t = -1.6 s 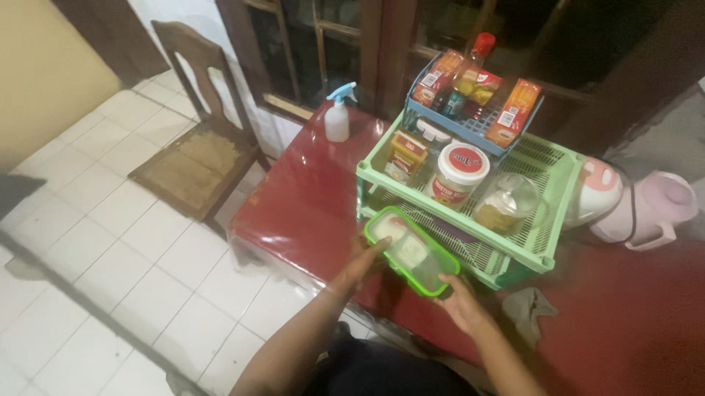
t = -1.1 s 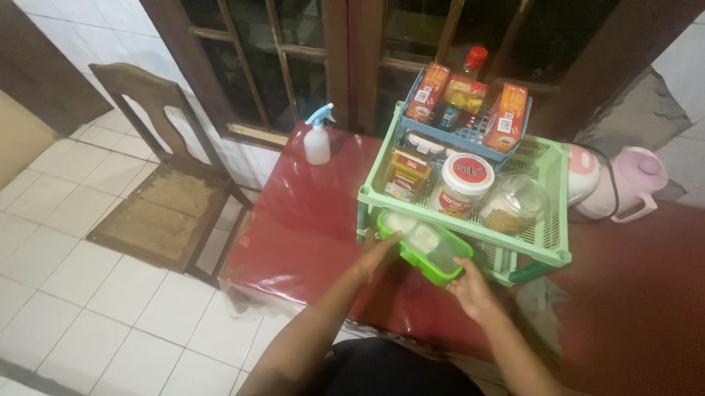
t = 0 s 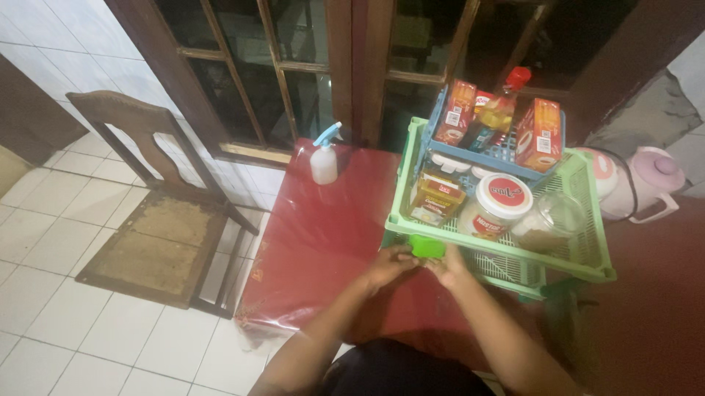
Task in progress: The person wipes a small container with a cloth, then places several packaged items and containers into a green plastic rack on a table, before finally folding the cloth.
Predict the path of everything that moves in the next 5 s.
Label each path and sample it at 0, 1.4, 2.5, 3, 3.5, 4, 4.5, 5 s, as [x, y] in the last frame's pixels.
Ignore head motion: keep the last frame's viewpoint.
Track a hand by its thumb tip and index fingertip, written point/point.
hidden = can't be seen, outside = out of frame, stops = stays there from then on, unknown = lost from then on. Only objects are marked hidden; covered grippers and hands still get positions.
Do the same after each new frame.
green plastic rack with groceries: [498, 209] [483, 215] [456, 213] [465, 217] [463, 216] [462, 213] [465, 212] [473, 208]
left hand: [416, 262]/[411, 247] [377, 225]/[385, 227] [372, 230]/[377, 224] [384, 213]/[388, 206] [387, 217]/[391, 206] [382, 233]/[382, 219] [383, 234]/[398, 229] [394, 234]/[406, 230]
right hand: [442, 233]/[428, 235] [448, 264]/[439, 261] [528, 261]/[530, 255] [522, 257]/[523, 252] [521, 258]/[521, 253] [522, 251]/[521, 245] [532, 253]/[533, 248] [539, 252]/[542, 248]

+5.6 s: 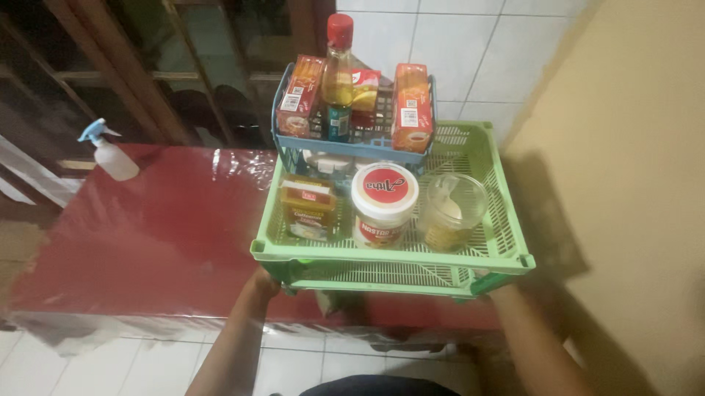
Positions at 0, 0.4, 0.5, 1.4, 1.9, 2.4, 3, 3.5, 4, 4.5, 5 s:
green plastic rack with groceries: [391, 206] [389, 202] [392, 205] [376, 210] [383, 215] [388, 213] [385, 206] [584, 244] stops
grey-beige cloth: [331, 301] [331, 301] [331, 301] [331, 301] [331, 301] [331, 301] [331, 301] [202, 301] [247, 308] [240, 322] [322, 318]
left hand: [296, 257]/[311, 244] [283, 249]/[293, 232] [283, 247]/[293, 232] [288, 249]/[297, 245] [293, 248]/[301, 245] [295, 249]/[304, 248] [274, 242]/[280, 241] [223, 269]/[222, 259] [256, 304]/[260, 300] [250, 293]/[254, 293] [301, 294]/[305, 269]
right hand: [475, 236]/[477, 231] [464, 219]/[467, 215] [460, 212]/[463, 208] [429, 177]/[432, 174] [434, 183]/[438, 179] [448, 193]/[452, 188] [473, 224]/[477, 218] [437, 279]/[443, 272] [302, 313]/[311, 301] [275, 305]/[294, 285] [334, 299]/[330, 269]

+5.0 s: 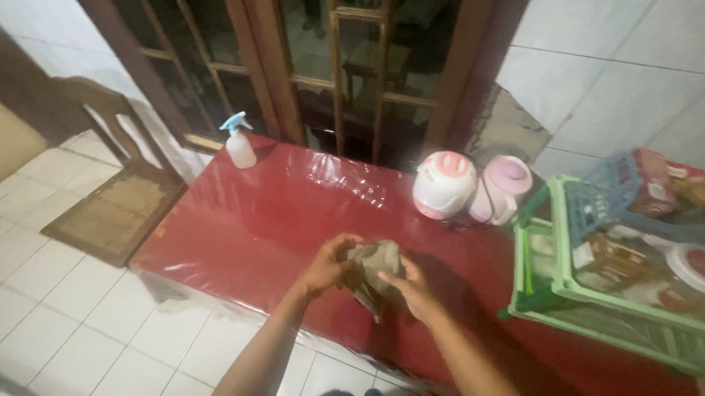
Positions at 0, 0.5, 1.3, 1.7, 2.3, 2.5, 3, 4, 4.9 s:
grey-beige cloth: [372, 273] [405, 288] [323, 221] [321, 208] [351, 226] [353, 218] [351, 221] [365, 223] [369, 215]
left hand: [355, 263]/[362, 245] [395, 272]/[407, 253] [324, 197]/[329, 195] [315, 196]/[323, 186] [338, 202]/[344, 199] [343, 199]/[341, 199] [334, 189]/[336, 192] [338, 232]/[343, 215] [350, 211]/[348, 209]
right hand: [380, 276]/[381, 253] [417, 285]/[416, 268] [365, 233]/[360, 210] [363, 211]/[362, 204] [370, 221]/[371, 214] [383, 221]/[386, 223] [384, 230]/[383, 207] [376, 206]/[377, 214] [405, 236]/[404, 231]

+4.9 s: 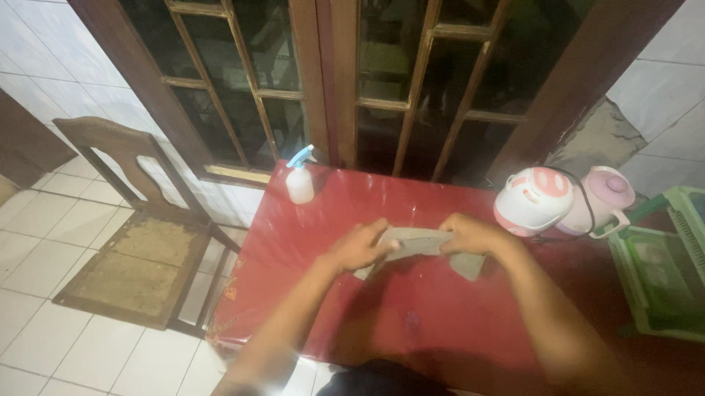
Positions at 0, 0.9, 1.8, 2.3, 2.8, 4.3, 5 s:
grey-beige cloth: [419, 245] [379, 267] [372, 288] [341, 288] [342, 293] [346, 259] [295, 219]
left hand: [391, 238]/[386, 235] [340, 279]/[345, 275] [354, 330]/[365, 304] [346, 322]/[353, 299] [334, 317]/[337, 295] [333, 271]/[326, 266] [283, 243]/[283, 236]
right hand: [445, 254]/[441, 247] [436, 296]/[426, 283] [446, 297]/[443, 300] [368, 293]/[367, 286] [385, 308]/[394, 290] [390, 270]/[398, 264] [328, 235]/[335, 225]

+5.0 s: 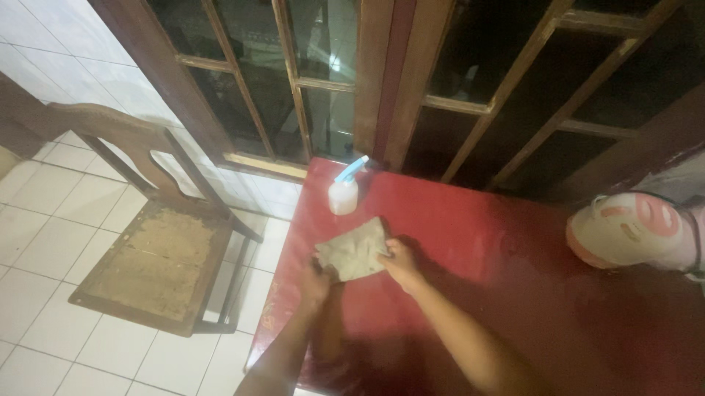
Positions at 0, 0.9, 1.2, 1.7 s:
grey-beige cloth: [352, 250] [345, 262] stops
left hand: [331, 269]/[329, 259] [463, 292]/[461, 279] [515, 323]/[513, 286] [496, 357]/[499, 305]
right hand: [378, 256]/[384, 244] [535, 300]/[536, 285] [623, 362]/[637, 339] outside

